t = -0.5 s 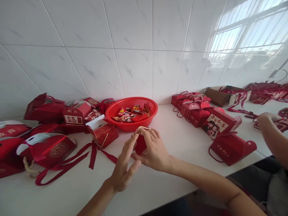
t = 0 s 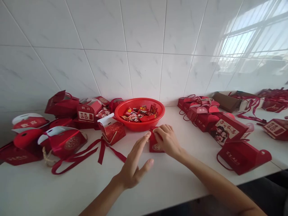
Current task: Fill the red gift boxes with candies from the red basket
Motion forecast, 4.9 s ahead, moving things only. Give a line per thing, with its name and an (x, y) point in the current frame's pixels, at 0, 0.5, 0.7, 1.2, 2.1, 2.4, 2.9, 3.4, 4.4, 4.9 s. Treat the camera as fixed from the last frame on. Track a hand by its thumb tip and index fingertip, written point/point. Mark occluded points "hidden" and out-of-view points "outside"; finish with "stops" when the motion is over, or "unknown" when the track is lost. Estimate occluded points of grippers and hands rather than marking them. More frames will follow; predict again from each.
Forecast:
small red gift box with gold emblem: (157, 141) (168, 129) (169, 125) (172, 107) (175, 104) stops
dark red ribbon: (73, 161) (73, 161) (73, 161) (73, 161) (73, 161) (73, 161) (73, 161) (74, 162) (61, 150) (106, 144)
left hand: (150, 158)/(150, 136) (150, 156)/(156, 142) (151, 157)/(158, 144) (151, 160)/(159, 148) (150, 163)/(158, 153) (151, 163)/(158, 154) (97, 129)/(100, 126) (68, 153)/(44, 160) (58, 138)/(60, 139) (104, 134)/(103, 144)
right hand: (155, 131)/(153, 134) (168, 134)/(165, 127) (169, 136)/(166, 130) (168, 117)/(168, 110) (168, 110)/(169, 107) (164, 112)/(166, 111) (156, 139)/(154, 143) (151, 149)/(149, 153) (143, 151)/(137, 145) (92, 159)/(93, 130)

